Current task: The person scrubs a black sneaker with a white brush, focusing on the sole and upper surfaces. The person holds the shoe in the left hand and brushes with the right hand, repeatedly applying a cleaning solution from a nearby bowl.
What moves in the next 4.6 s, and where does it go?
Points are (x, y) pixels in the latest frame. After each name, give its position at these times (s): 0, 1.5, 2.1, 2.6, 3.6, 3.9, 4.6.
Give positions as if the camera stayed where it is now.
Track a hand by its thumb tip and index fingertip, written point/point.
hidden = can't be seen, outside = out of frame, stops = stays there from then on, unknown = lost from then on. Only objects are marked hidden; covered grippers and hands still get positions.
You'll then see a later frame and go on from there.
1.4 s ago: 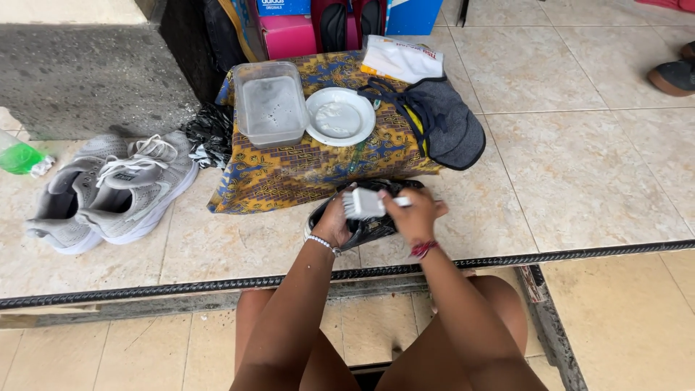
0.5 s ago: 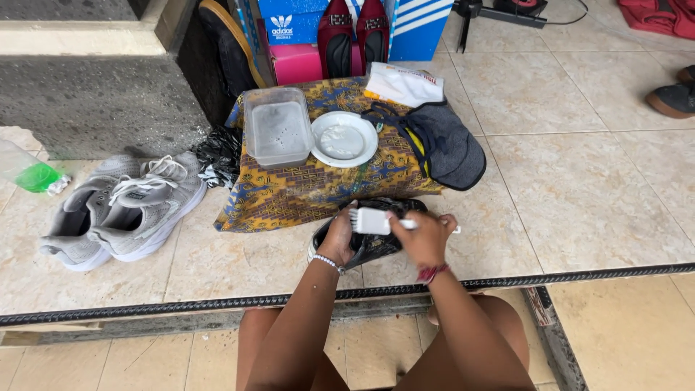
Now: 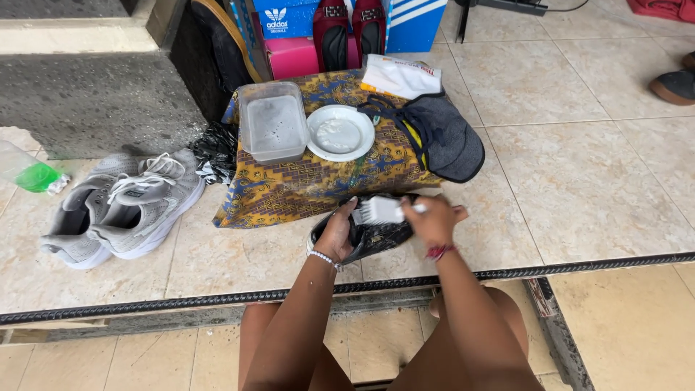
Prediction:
white scrub brush: (397, 211) (432, 205) (400, 237) (403, 228) (379, 244) (433, 205) (403, 217)
left hand: (351, 204)/(354, 209) (389, 238)/(366, 223) (362, 228)/(358, 220) (359, 229)/(351, 221) (363, 209)/(362, 212) (359, 202)/(361, 210) (354, 206)/(360, 213)
right hand: (400, 201)/(412, 209) (436, 199)/(442, 205) (402, 225)/(404, 231) (405, 217)/(407, 221) (382, 228)/(387, 237) (438, 197)/(444, 199) (405, 204)/(411, 215)

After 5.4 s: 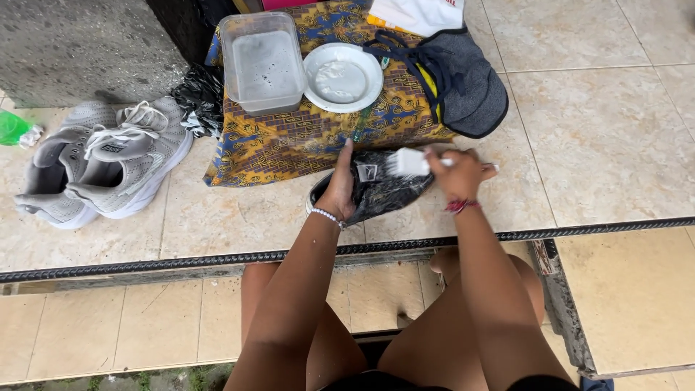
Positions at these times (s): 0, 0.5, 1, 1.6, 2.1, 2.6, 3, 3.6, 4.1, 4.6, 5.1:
black sneaker with gum sole: (374, 187) (376, 189) (378, 197) (382, 206) (384, 197) (386, 196) (385, 205) (386, 194) (381, 190) stops
white scrub brush: (428, 163) (430, 157) (417, 168) (407, 180) (446, 169) (465, 160) (386, 178) (340, 193) (338, 175) (462, 154) (453, 158)
left hand: (348, 133)/(343, 152) (365, 158)/(376, 166) (392, 197)/(396, 196) (381, 208)/(380, 192) (381, 206)/(378, 203) (386, 207)/(381, 200) (385, 209)/(382, 203) (380, 213)/(378, 205) (375, 213)/(375, 204) (376, 222)/(374, 211) (360, 194)/(366, 192)
right hand: (426, 152)/(440, 158) (434, 150)/(447, 157) (420, 153)/(433, 168) (403, 167)/(417, 176) (442, 153)/(462, 164) (464, 144)/(484, 158) (372, 162)/(399, 172) (325, 182)/(348, 185) (326, 162)/(350, 172) (463, 138)/(476, 147) (458, 146)/(470, 155)

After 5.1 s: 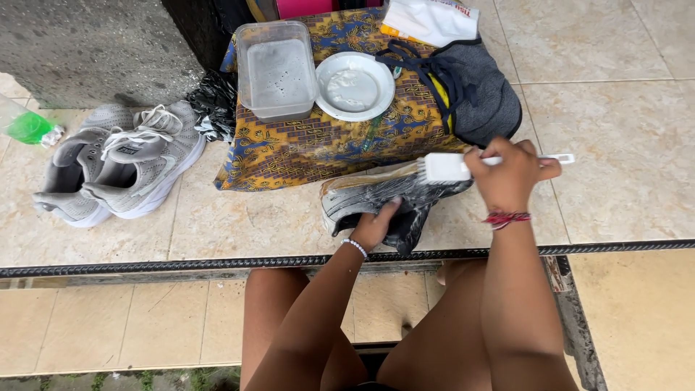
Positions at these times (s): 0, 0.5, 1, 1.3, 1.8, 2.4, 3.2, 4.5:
white scrub brush: (470, 165) (478, 164) (462, 160) (377, 195) (413, 174) (431, 167) (392, 182) (490, 167)
left hand: (374, 199)/(379, 197) (381, 184)/(382, 200) (404, 200)/(385, 207) (410, 206)/(394, 216) (396, 205)/(390, 211) (409, 202)/(392, 214) (389, 201)/(382, 208) (411, 197)/(391, 205)
right hand: (475, 153)/(488, 163) (486, 151)/(497, 162) (467, 150)/(473, 154) (368, 181)/(385, 191) (411, 164)/(421, 169) (421, 157)/(432, 165) (390, 172)/(400, 178) (498, 155)/(506, 165)

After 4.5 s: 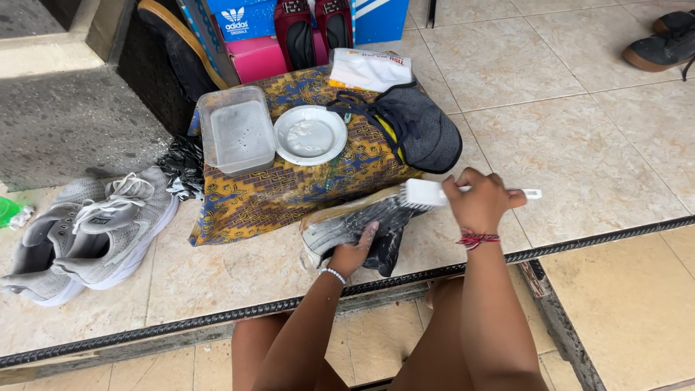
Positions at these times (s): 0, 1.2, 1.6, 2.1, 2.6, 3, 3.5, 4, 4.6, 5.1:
black sneaker with gum sole: (367, 224) (370, 234) (374, 231) (385, 229) (375, 233) (371, 233) (366, 229) (357, 227) (360, 220) (359, 219)
white scrub brush: (447, 193) (390, 201) (342, 223) (323, 236) (365, 229) (433, 194) (395, 201) (409, 183) (413, 181) (418, 180)
left hand: (381, 231)/(366, 241) (372, 245)/(369, 256) (376, 252)/(371, 260) (379, 257)/(376, 253) (379, 239)/(373, 245) (381, 247)/(371, 244) (364, 258)/(368, 248) (310, 254)/(324, 275) (330, 249)/(314, 253) (337, 214)/(298, 209)
right hand: (452, 182)/(461, 190) (385, 189)/(397, 195) (336, 210)/(347, 216) (319, 221)/(331, 229) (363, 216)/(375, 223) (435, 184)/(443, 191) (391, 187)/(407, 197) (408, 170)/(416, 181) (414, 168)/(421, 179) (420, 166)/(425, 178)

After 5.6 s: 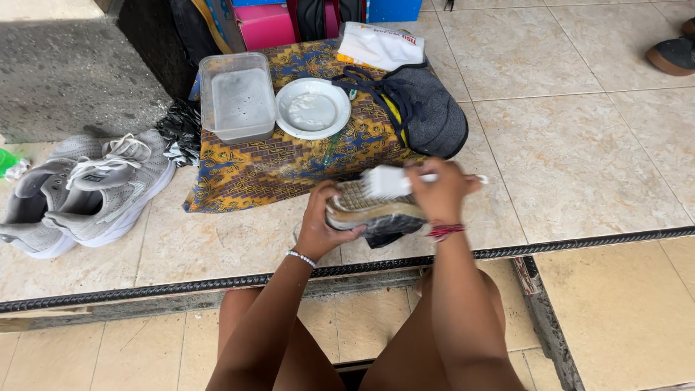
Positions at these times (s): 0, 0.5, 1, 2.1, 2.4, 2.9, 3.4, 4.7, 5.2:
black sneaker with gum sole: (382, 209) (387, 208) (389, 216) (391, 214) (390, 214) (387, 211) (356, 194) stops
white scrub brush: (407, 181) (448, 189) (445, 182) (397, 179) (367, 198) (380, 192) (389, 190) (417, 178) (414, 180)
left hand: (364, 225)/(342, 194) (364, 228)/(334, 187) (363, 239)/(338, 203) (364, 242)/(344, 198) (358, 240)/(341, 200) (356, 236)/(337, 194) (322, 190)/(309, 182) (308, 207)/(308, 189) (309, 210)/(310, 189)
right hand: (413, 170)/(420, 175) (442, 180)/(453, 185) (440, 173)/(452, 175) (392, 167)/(406, 174) (357, 186)/(377, 193) (369, 172)/(391, 188) (376, 178)/(393, 190) (403, 169)/(422, 180) (398, 167)/(412, 177)

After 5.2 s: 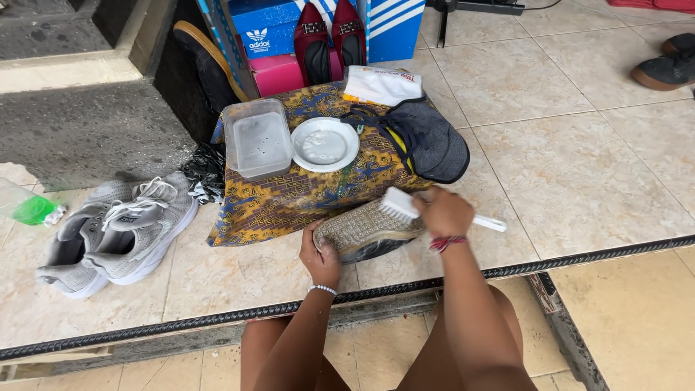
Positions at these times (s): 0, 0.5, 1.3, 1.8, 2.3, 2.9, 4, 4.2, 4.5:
black sneaker with gum sole: (371, 229) (373, 227) (371, 231) (367, 232) (376, 230) (356, 225) (368, 227) (367, 232) (373, 229)
white scrub brush: (424, 210) (425, 211) (411, 222) (401, 219) (432, 200) (423, 200) (444, 194) (385, 225) (431, 206)
left hand: (324, 244)/(324, 224) (323, 245)/(325, 225) (322, 248)/(323, 228) (327, 240)/(322, 221) (357, 260)/(340, 236) (321, 230)/(315, 236) (335, 244)/(326, 251) (349, 254)/(329, 249) (364, 249)/(344, 248)
right hand: (407, 199)/(421, 207) (412, 202)/(427, 210) (401, 215)/(414, 217) (389, 207)/(405, 214) (439, 206)/(428, 193) (426, 217)/(417, 194) (448, 207)/(443, 195) (393, 244)/(385, 243) (432, 221)/(426, 207)

